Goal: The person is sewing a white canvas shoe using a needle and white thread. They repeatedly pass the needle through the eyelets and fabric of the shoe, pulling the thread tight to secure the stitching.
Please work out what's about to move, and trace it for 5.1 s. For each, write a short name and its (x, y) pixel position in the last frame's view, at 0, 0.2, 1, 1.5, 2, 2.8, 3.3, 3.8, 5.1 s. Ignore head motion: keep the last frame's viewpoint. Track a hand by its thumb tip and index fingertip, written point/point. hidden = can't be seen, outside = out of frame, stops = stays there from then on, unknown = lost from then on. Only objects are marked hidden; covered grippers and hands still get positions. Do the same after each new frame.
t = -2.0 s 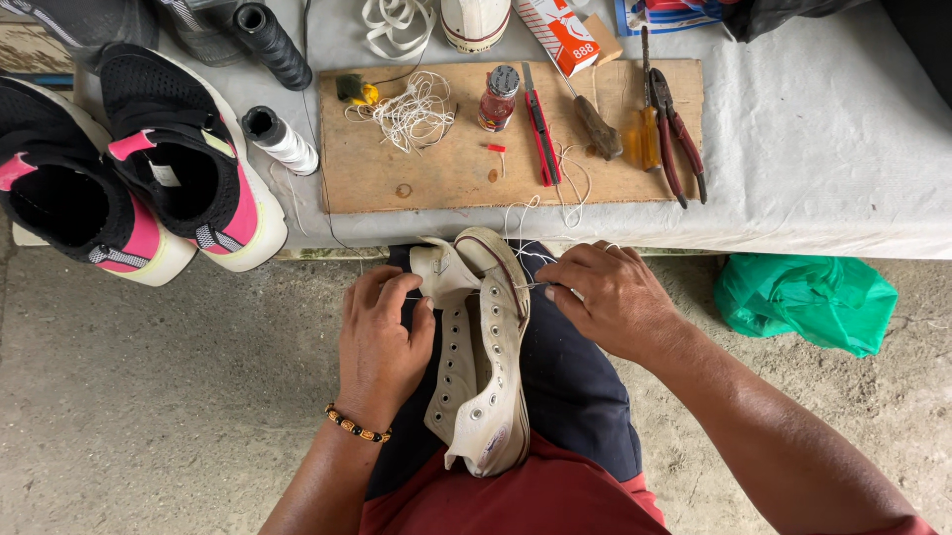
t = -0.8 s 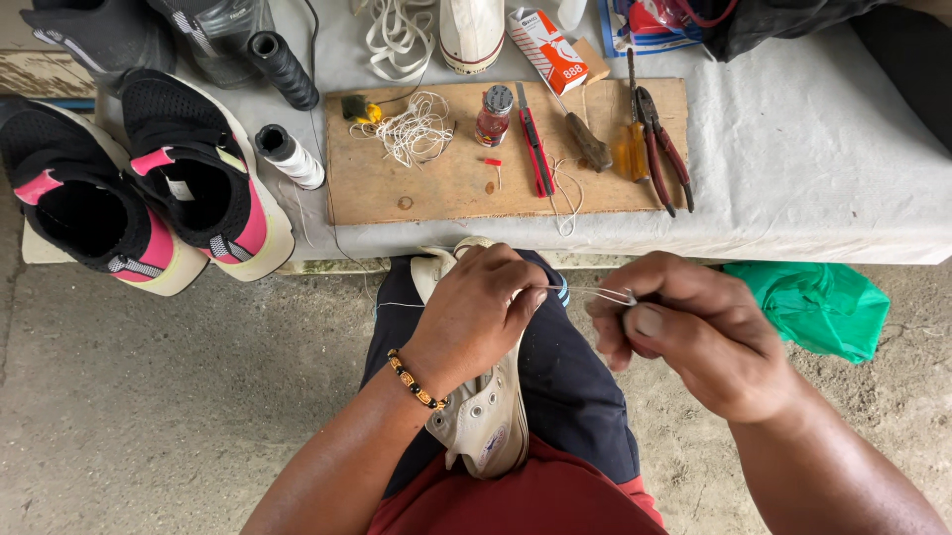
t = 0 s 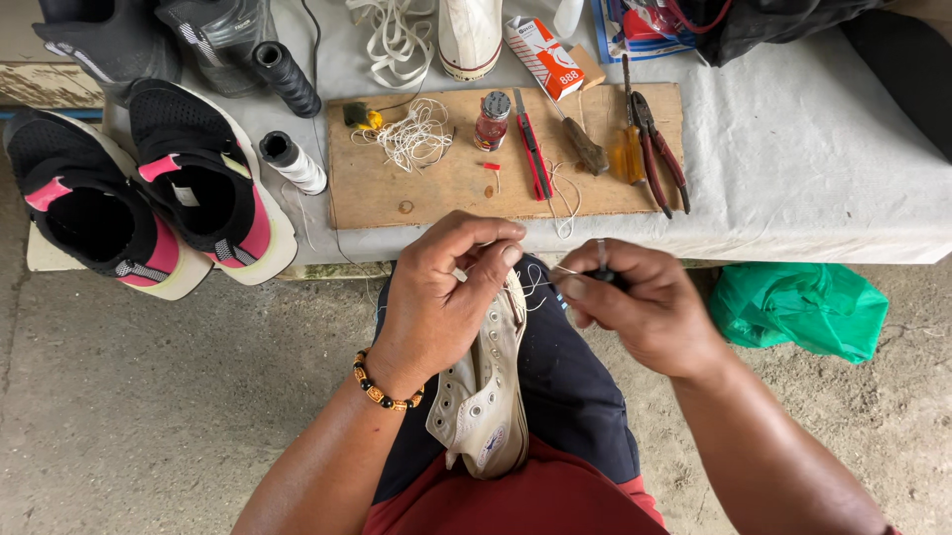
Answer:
dark-handled sewing awl: (601, 273) (640, 275) (609, 262) (588, 274) (557, 285) (543, 301) (542, 301) (541, 303) (614, 278)
white sewing thread: (538, 276) (558, 276) (492, 228) (576, 334) (536, 294) (531, 297) (531, 296) (528, 299) (600, 341)
left hand: (514, 245)/(522, 231) (525, 269)/(533, 258) (451, 228)/(494, 215) (593, 498)/(641, 458) (462, 315)/(458, 300) (474, 332)/(468, 327) (461, 318)/(464, 320) (471, 320)/(456, 314) (431, 305)/(413, 292)
right hand: (565, 281)/(561, 287) (602, 300)/(605, 294) (583, 269)/(585, 269) (565, 274)/(558, 264) (538, 295)/(531, 300) (510, 303)/(536, 302) (503, 312)/(535, 309) (500, 311)/(530, 309) (603, 282)/(599, 268)

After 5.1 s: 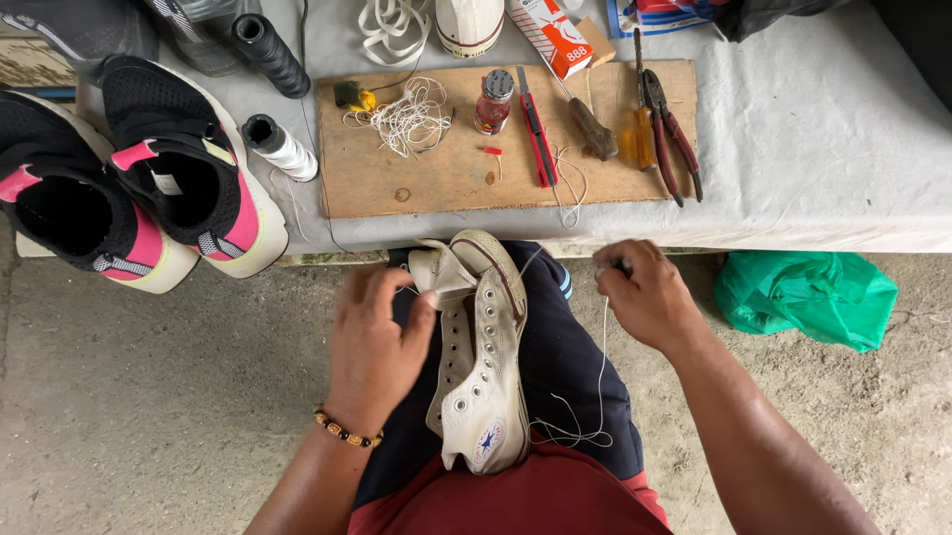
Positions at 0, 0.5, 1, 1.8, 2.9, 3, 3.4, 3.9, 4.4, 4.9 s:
dark-handled sewing awl: (619, 267) (543, 304) (539, 307) (521, 303) (514, 297) (526, 293) stops
white sewing thread: (604, 334) (597, 405) stops
left hand: (428, 297)/(409, 283) (508, 318)/(506, 302) (508, 320)/(505, 296) (505, 330)/(502, 307) (507, 327)/(501, 304) (499, 318)/(498, 298) (469, 295)/(464, 280) (449, 326)/(451, 325) (475, 310)/(480, 301) (473, 338)/(474, 314)
right hand: (608, 271)/(603, 256) (539, 308)/(525, 281) (551, 308)/(525, 288) (527, 295)/(515, 287) (522, 292)/(510, 272) (517, 297)/(518, 289) (524, 296)/(524, 284) (527, 292)/(526, 283) (522, 288)/(527, 281) (524, 287)/(532, 290)

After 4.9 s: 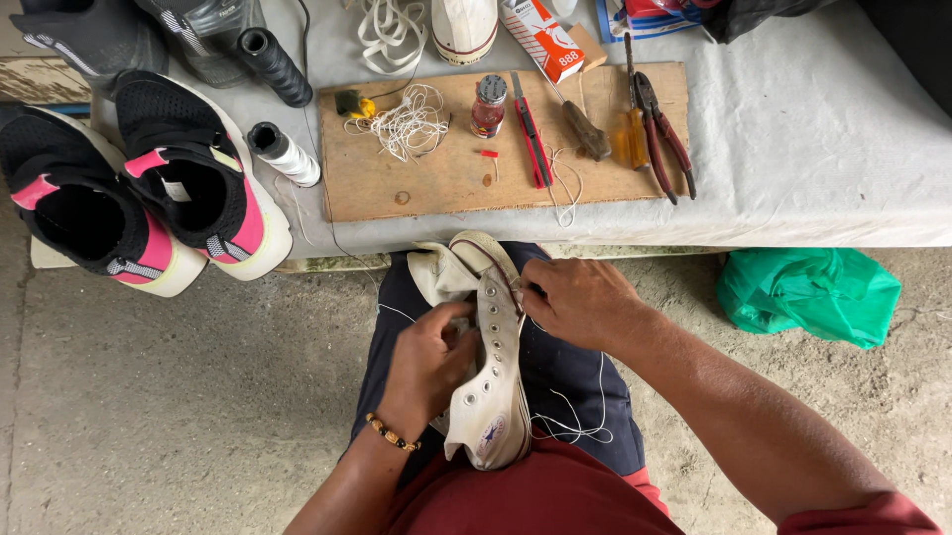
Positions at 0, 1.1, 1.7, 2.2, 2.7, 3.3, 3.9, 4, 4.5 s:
white canvas high-top shoe: (489, 354) (489, 354) (489, 351) (491, 352) (480, 352) (480, 352) (489, 359) (490, 364) (484, 383)
dark-handled sewing awl: (531, 288) (530, 290) (555, 285) (539, 280) (546, 291) (570, 294) (572, 283) (592, 290) (576, 293)
white sewing thread: (598, 398) (595, 397) (561, 329) (530, 287) (529, 292) (538, 302) (543, 287) (550, 286) (549, 281)
left hand: (475, 337)/(476, 313) (483, 311)/(494, 298) (488, 305)/(505, 291) (484, 290)/(487, 312) (422, 306)/(403, 332) (422, 309)/(414, 294) (500, 293)/(513, 276) (525, 293)/(537, 276) (548, 267)/(555, 261)
right hand: (524, 286)/(532, 288) (515, 288)/(532, 282) (523, 298)/(573, 286) (545, 284)/(541, 302) (540, 299)/(527, 294) (539, 286)/(526, 276) (576, 299)/(555, 302) (592, 301)/(569, 305) (548, 300)/(554, 296)

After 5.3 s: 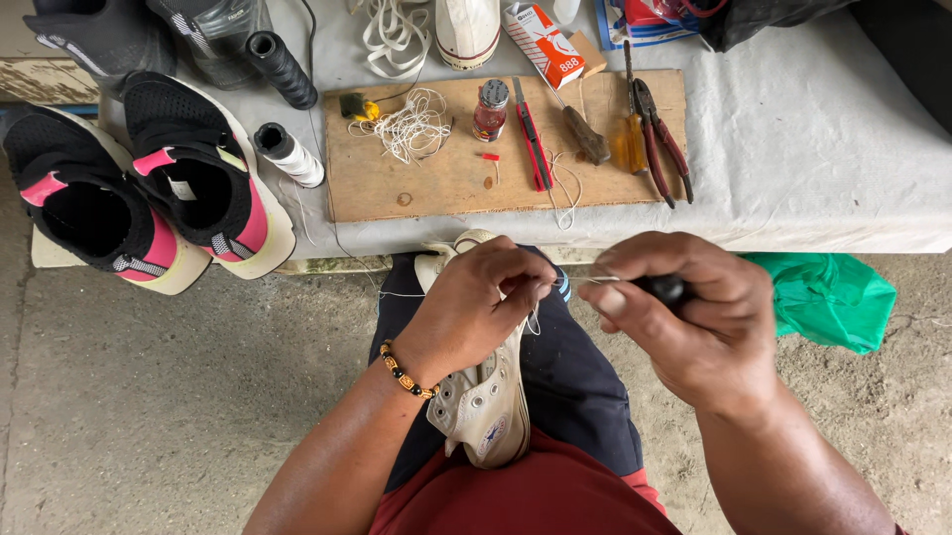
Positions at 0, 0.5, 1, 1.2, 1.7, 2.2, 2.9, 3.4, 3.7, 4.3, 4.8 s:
white canvas high-top shoe: (486, 374) (486, 374) (485, 354) (484, 352) (481, 353) (488, 354) stops
dark-handled sewing awl: (654, 290) (582, 291) (658, 255) (569, 282) (589, 304) (548, 299) (545, 303) (599, 268) (570, 290) (544, 311) (530, 302)
white sewing thread: (565, 282) (556, 250) (558, 264) (540, 282) (544, 289) (539, 289) (533, 295) (547, 277) (542, 261) (581, 220) (581, 220)
left hand: (533, 284)/(546, 287) (567, 265)/(583, 243) (459, 306)/(460, 291) (458, 300)/(459, 296) (415, 313)/(410, 337) (474, 334)/(478, 318) (455, 318)/(428, 338) (480, 318)/(478, 316) (508, 323)/(504, 316) (511, 326)/(510, 311) (509, 330)/(510, 306)
right hand: (602, 298)/(611, 274) (549, 303)/(545, 308) (627, 247)/(653, 168) (555, 292)/(544, 262) (568, 282)/(528, 274) (511, 303)/(548, 304) (508, 306)/(544, 313) (571, 261)/(572, 265) (569, 303)/(553, 275) (547, 310)/(525, 287) (537, 299)/(525, 296)

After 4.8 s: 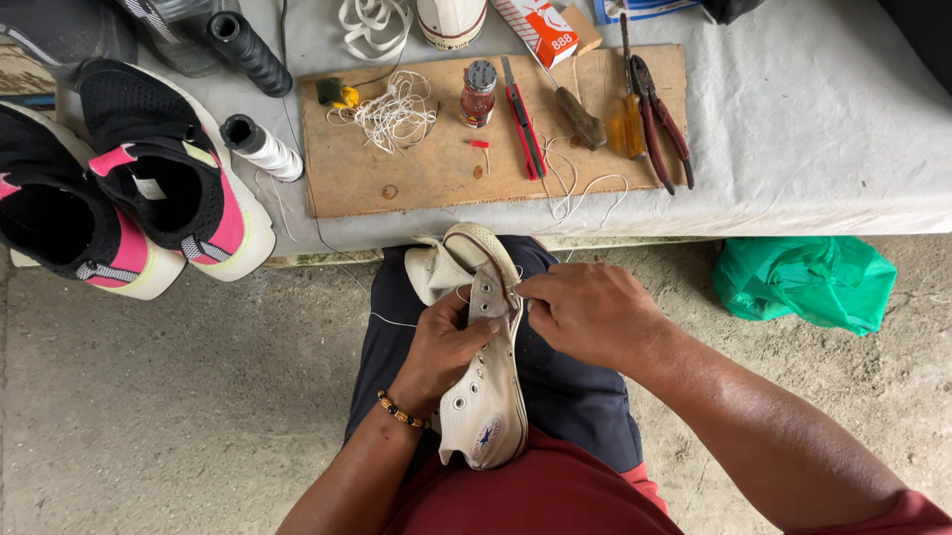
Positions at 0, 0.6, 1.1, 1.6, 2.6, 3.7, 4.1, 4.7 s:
dark-handled sewing awl: (524, 296) (522, 294) (520, 292) (517, 292) (525, 283) (516, 288) (542, 272) (536, 294)
white sewing thread: (573, 215) (573, 215) (573, 215) (573, 215) (439, 319) (508, 266) (518, 274) (512, 287)
left hand: (503, 325)/(503, 299) (500, 322)/(502, 300) (499, 322)/(504, 302) (499, 317)/(505, 298) (417, 341)/(413, 299) (481, 303)/(486, 290) (474, 300)/(481, 289) (436, 309)/(439, 298)
right hand: (531, 292)/(519, 288) (528, 287)/(520, 281) (525, 281)/(520, 283) (521, 285)/(517, 288) (520, 288)/(517, 274) (503, 290)/(519, 282) (501, 295)/(549, 272) (534, 284)/(521, 297)

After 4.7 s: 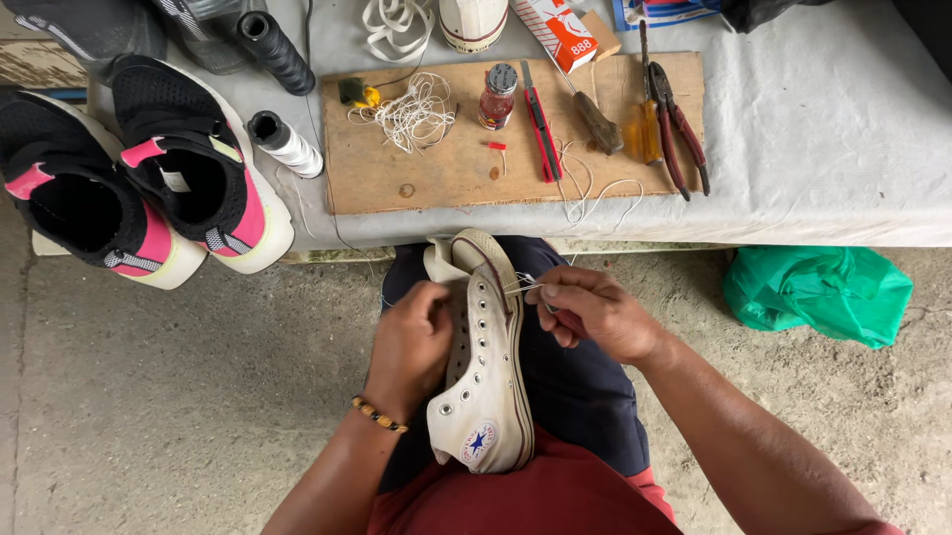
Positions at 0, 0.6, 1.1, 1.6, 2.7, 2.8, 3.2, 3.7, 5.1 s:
white canvas high-top shoe: (483, 354) (481, 357) (481, 357) (481, 357) (481, 357) (484, 362) (485, 361) (477, 383) (477, 383)
dark-handled sewing awl: (547, 297) (565, 294) (545, 300) (577, 292) (585, 316) (594, 315) (611, 318) (596, 327) (605, 279)
white sewing thread: (527, 288) (523, 287) (527, 289) (540, 281) (541, 294) (544, 292) (550, 289) (561, 296) (540, 266)
left hand: (447, 309)/(450, 298) (417, 301)/(415, 291) (418, 304)/(417, 292) (419, 305)/(415, 287) (516, 266)/(535, 252) (506, 282)/(535, 250) (494, 287)/(522, 272) (547, 262)/(556, 272) (502, 257)/(514, 226)
right hand: (546, 287)/(532, 299) (531, 289)/(523, 278) (543, 293)/(532, 284) (555, 300)/(547, 230) (547, 342)/(552, 342) (553, 332)/(556, 333) (566, 337)/(570, 341) (569, 349)/(580, 335) (572, 290)/(564, 284)

